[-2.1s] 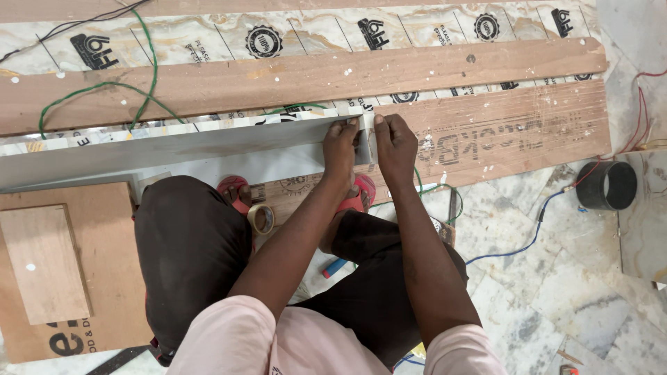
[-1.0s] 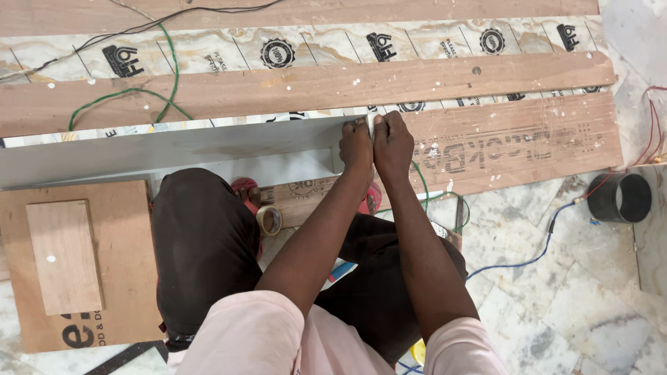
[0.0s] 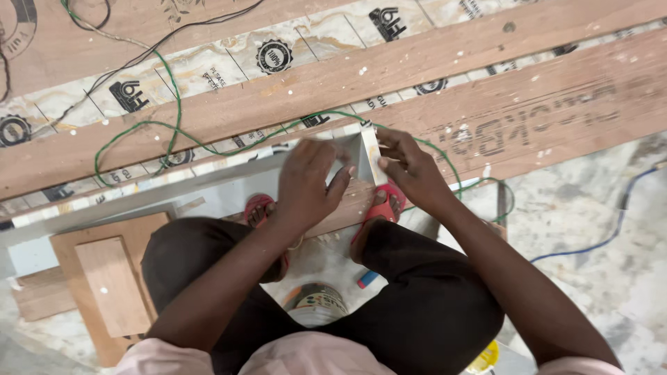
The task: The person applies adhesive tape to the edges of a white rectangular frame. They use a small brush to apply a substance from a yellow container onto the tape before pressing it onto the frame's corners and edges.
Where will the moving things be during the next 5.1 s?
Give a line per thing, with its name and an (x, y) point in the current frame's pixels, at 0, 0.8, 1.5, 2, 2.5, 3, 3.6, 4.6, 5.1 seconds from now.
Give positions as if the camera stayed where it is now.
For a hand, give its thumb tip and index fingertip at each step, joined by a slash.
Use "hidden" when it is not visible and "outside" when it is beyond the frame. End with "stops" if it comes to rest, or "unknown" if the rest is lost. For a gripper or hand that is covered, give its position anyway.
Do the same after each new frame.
left hand: (349, 172)/(341, 159) (362, 144)/(357, 132) (364, 149)/(352, 133) (368, 147)/(356, 133) (368, 145)/(359, 134) (364, 141)/(357, 136) (365, 137)/(354, 132) (368, 118)/(362, 126) (356, 136)/(365, 129)
right hand: (381, 159)/(380, 133) (376, 187)/(374, 146) (379, 179)/(376, 147) (380, 177)/(377, 145) (382, 172)/(375, 145) (393, 171)/(373, 143) (392, 161)/(382, 146) (379, 162)/(378, 148) (374, 159)/(381, 140)

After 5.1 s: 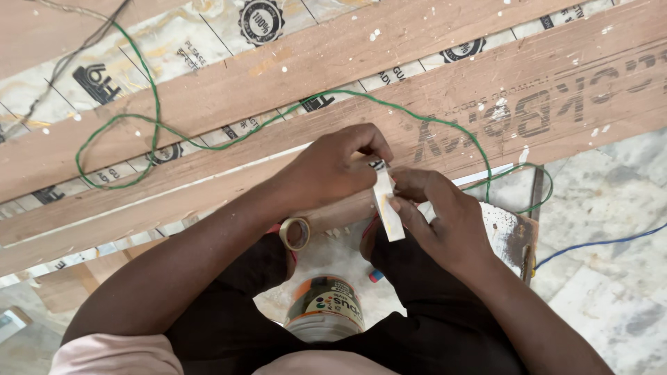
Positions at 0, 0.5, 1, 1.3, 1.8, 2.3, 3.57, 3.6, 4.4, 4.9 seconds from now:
left hand: (370, 174)/(381, 160) (379, 175)/(383, 163) (381, 179)/(383, 167) (380, 173)/(381, 162) (379, 149)/(377, 158) (370, 155)/(384, 151) (365, 169)/(374, 156) (365, 167)/(374, 157) (362, 144)/(375, 158) (362, 146)/(369, 161)
right hand: (394, 203)/(402, 178) (395, 204)/(391, 179) (395, 201)/(387, 174) (394, 203)/(390, 175) (394, 206)/(390, 176) (403, 177)/(405, 169) (385, 184)/(384, 172) stops

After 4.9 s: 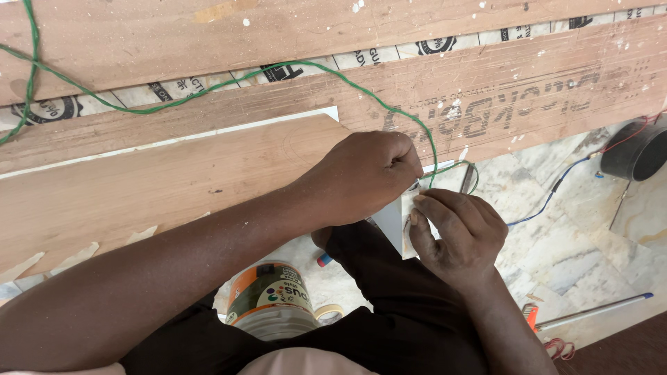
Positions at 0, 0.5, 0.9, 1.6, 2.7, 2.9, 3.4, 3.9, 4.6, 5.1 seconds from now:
roll of masking tape: (259, 228) (259, 228) (259, 228) (259, 228) (259, 228) (259, 228) (259, 228) (259, 228) (343, 247) (435, 268)
left hand: (409, 170)/(406, 184) (410, 174)/(408, 184) (408, 169)/(409, 184) (416, 193)/(408, 181) (417, 183)/(410, 168) (424, 175)/(413, 158) (424, 136)/(405, 116) unknown
right hand: (414, 205)/(421, 198) (414, 206)/(430, 191) (412, 205)/(419, 198) (410, 206)/(425, 198) (417, 199)/(429, 190) (420, 199)/(441, 180) (455, 210)/(464, 191) (573, 301)/(564, 301) (448, 263)/(437, 264) (654, 360)/(619, 350)

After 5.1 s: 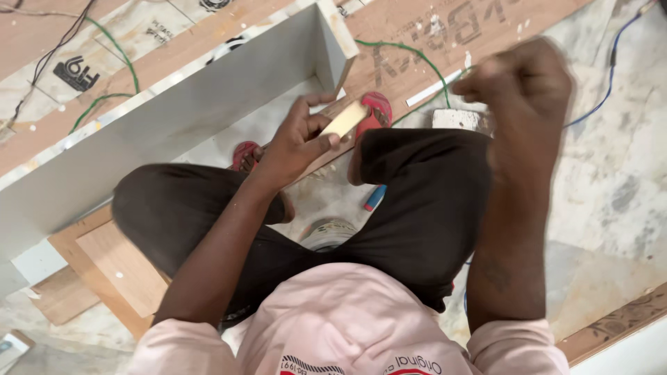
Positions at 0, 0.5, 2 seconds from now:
roll of masking tape: (343, 122) (321, 84) (298, 73)
left hand: (336, 141)/(333, 108) (327, 129)/(325, 108) (316, 108)/(309, 87)
right hand: (491, 61)/(487, 83) (370, 76)/(370, 66) (343, 86)/(361, 78)

